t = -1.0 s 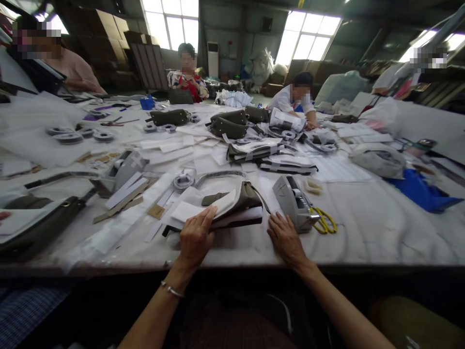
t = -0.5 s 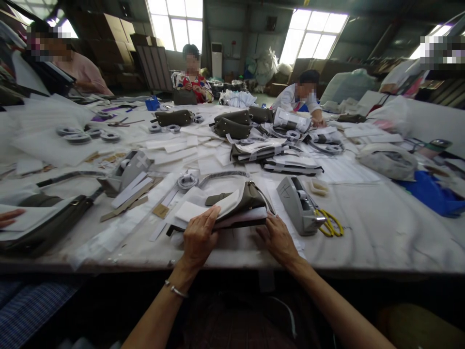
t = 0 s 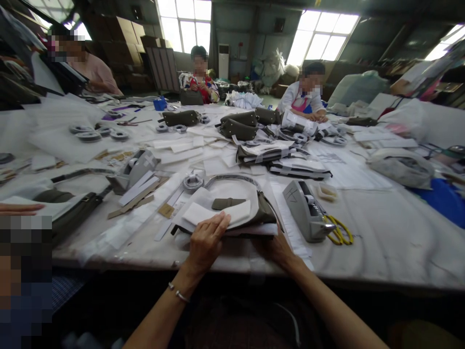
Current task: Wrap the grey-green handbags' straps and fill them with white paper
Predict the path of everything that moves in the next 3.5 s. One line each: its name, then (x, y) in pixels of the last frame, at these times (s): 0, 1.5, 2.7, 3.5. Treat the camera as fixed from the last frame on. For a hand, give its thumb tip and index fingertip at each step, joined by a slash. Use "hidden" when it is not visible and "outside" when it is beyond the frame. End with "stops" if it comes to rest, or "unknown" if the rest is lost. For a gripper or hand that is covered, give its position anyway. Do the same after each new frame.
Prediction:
left hand: (216, 231)/(230, 217) (230, 234)/(239, 225) (226, 234)/(235, 225) (247, 222)/(243, 223)

